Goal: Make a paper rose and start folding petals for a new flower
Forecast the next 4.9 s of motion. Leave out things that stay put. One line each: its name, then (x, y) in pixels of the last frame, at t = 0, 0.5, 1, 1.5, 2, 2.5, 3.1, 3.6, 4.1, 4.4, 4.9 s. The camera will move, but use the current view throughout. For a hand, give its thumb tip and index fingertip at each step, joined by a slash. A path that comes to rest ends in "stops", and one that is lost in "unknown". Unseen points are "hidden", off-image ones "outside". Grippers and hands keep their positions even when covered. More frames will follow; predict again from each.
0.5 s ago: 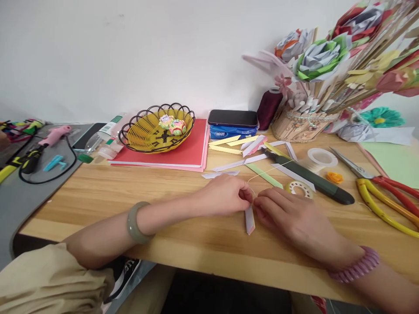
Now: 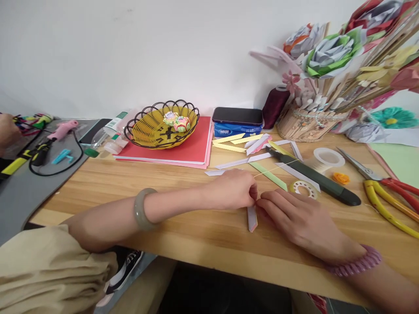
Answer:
thin yellow thread: (267, 172) (279, 175) (287, 177) (292, 182) (291, 182) (291, 181) (292, 181) (293, 182) (294, 181) (294, 181) (292, 184)
left hand: (252, 200)/(256, 205) (249, 202)/(251, 208) (249, 202)/(253, 207) (249, 200)/(252, 195) (248, 199)/(251, 196) (245, 203)/(251, 197) (245, 203)/(250, 199) (247, 198)/(250, 198) (249, 199)/(249, 200) (250, 201)/(248, 202) (246, 199)/(247, 204)
right hand: (268, 209)/(260, 207) (259, 204)/(250, 197) (268, 206)/(261, 216) (258, 205)/(252, 207) (256, 205)/(252, 208) (255, 203)/(258, 213) (255, 203)/(259, 212) (253, 199)/(256, 207) (253, 199)/(257, 208) (253, 199)/(258, 209) (256, 205)/(256, 208)

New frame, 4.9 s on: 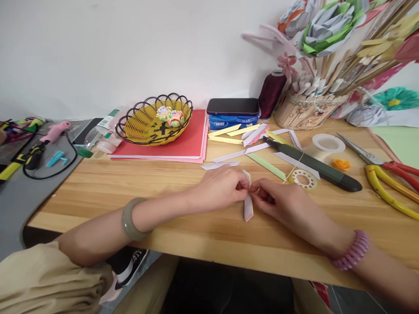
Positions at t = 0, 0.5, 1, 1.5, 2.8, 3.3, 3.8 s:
bundle of folded white paper strips: (247, 195) (248, 195) (248, 195) (248, 195) (255, 197) stops
left hand: (244, 191)/(246, 195) (243, 190)/(244, 195) (243, 189)/(242, 192) (248, 193)/(244, 192) (244, 193)/(243, 196) (262, 201)/(257, 193) (251, 191)/(249, 190)
right hand: (254, 196)/(254, 199) (252, 192)/(256, 200) (251, 191)/(257, 199) (251, 192)/(255, 199) (265, 201)/(264, 207) (266, 201)/(262, 203) (266, 202)/(263, 208)

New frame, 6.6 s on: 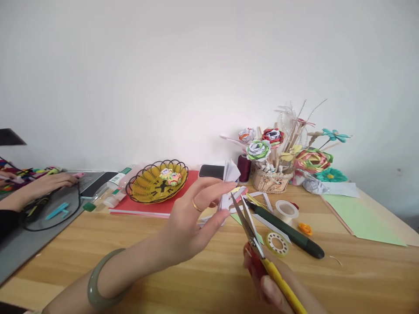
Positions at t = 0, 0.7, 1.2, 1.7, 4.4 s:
bundle of folded white paper strips: (228, 187) (231, 211) (231, 213) (230, 213) (219, 213)
scissors with red and yellow handles: (260, 253) (267, 230) (270, 230) (272, 229) (309, 212)
left hand: (223, 214)/(236, 186) (234, 229)/(231, 187) (238, 229)/(235, 192) (236, 229)/(235, 192) (215, 193)/(226, 226)
right hand: (256, 272)/(251, 273) (251, 238)/(271, 227) (256, 238)/(276, 228) (262, 237)/(276, 228) unknown

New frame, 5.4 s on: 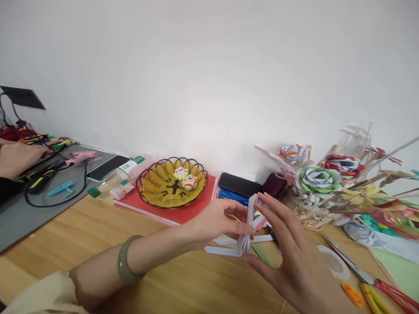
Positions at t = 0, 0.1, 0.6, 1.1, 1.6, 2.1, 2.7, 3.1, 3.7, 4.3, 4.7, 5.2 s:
bundle of folded white paper strips: (248, 227) (247, 225) (250, 224) (262, 228) (252, 234) (252, 232) (251, 239) (247, 244) (243, 244) (244, 232) stops
left hand: (260, 233)/(255, 221) (259, 232)/(254, 221) (259, 233)/(250, 213) (246, 214)/(248, 212) (250, 240)/(248, 239) (247, 238)/(246, 233) (252, 230)/(255, 234) (258, 247)/(257, 239) (258, 248)/(255, 242) (247, 248)/(249, 232) (254, 251)/(243, 228) (253, 251)/(244, 231)
right hand: (247, 246)/(253, 205) (248, 244)/(252, 205) (259, 236)/(262, 209) (260, 234)/(248, 231) (259, 235)/(251, 230) (259, 231)/(251, 228) (256, 236)/(251, 210) (246, 252)/(242, 217) (258, 238)/(247, 229) (264, 234)/(253, 230) (244, 249)/(247, 227) (257, 246)/(248, 227)

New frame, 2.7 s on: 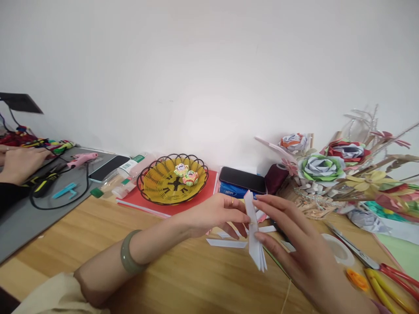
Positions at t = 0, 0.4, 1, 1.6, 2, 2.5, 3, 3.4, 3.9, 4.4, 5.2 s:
bundle of folded white paper strips: (253, 230) (249, 235) (246, 236) (246, 224) (246, 225) (247, 225) (249, 228) (248, 228) (245, 225) (244, 217) (247, 212)
left hand: (254, 222)/(258, 225) (260, 237)/(260, 230) (261, 239)/(257, 233) (249, 239)/(252, 224) (256, 242)/(246, 220) (256, 242)/(246, 223) (260, 240)/(247, 223) (259, 246)/(246, 224) (252, 239)/(251, 227) (250, 227)/(250, 217) (251, 221)/(257, 213)
right hand: (259, 227)/(253, 202) (248, 244)/(244, 209) (261, 229)/(250, 221) (266, 225)/(255, 222) (247, 240)/(249, 219) (260, 237)/(251, 218) (257, 229)/(251, 218) (255, 228)/(250, 224) (254, 227)/(250, 226) (253, 225)/(251, 214) (260, 223)/(260, 222)

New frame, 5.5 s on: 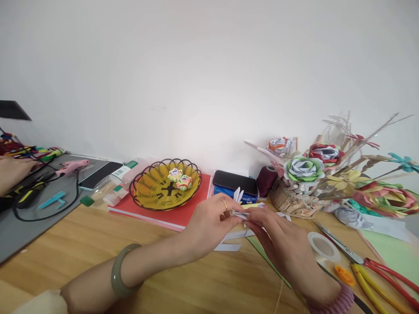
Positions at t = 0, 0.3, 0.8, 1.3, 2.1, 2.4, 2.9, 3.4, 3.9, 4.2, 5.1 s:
bundle of folded white paper strips: (237, 213) (238, 211) (239, 215) (240, 214) (242, 226) (240, 234) (243, 214) (252, 225) (249, 246) (240, 221) (240, 227)
left hand: (241, 218)/(247, 216) (243, 217)/(246, 212) (243, 220)/(250, 215) (242, 217)/(245, 216) (247, 234)/(251, 203) (248, 236)/(249, 197) (231, 204)/(237, 204) (244, 229)/(246, 213) (253, 257)/(254, 247) (245, 221)/(246, 218) (244, 230)/(243, 222)
right hand: (249, 223)/(246, 218) (255, 222)/(248, 215) (251, 223)/(249, 225) (251, 223)/(247, 217) (249, 226)/(247, 228) (252, 231)/(247, 243) (262, 207)/(260, 190) (265, 202)/(261, 199) (263, 214)/(257, 204) (236, 243)/(236, 205) (245, 231)/(241, 215)

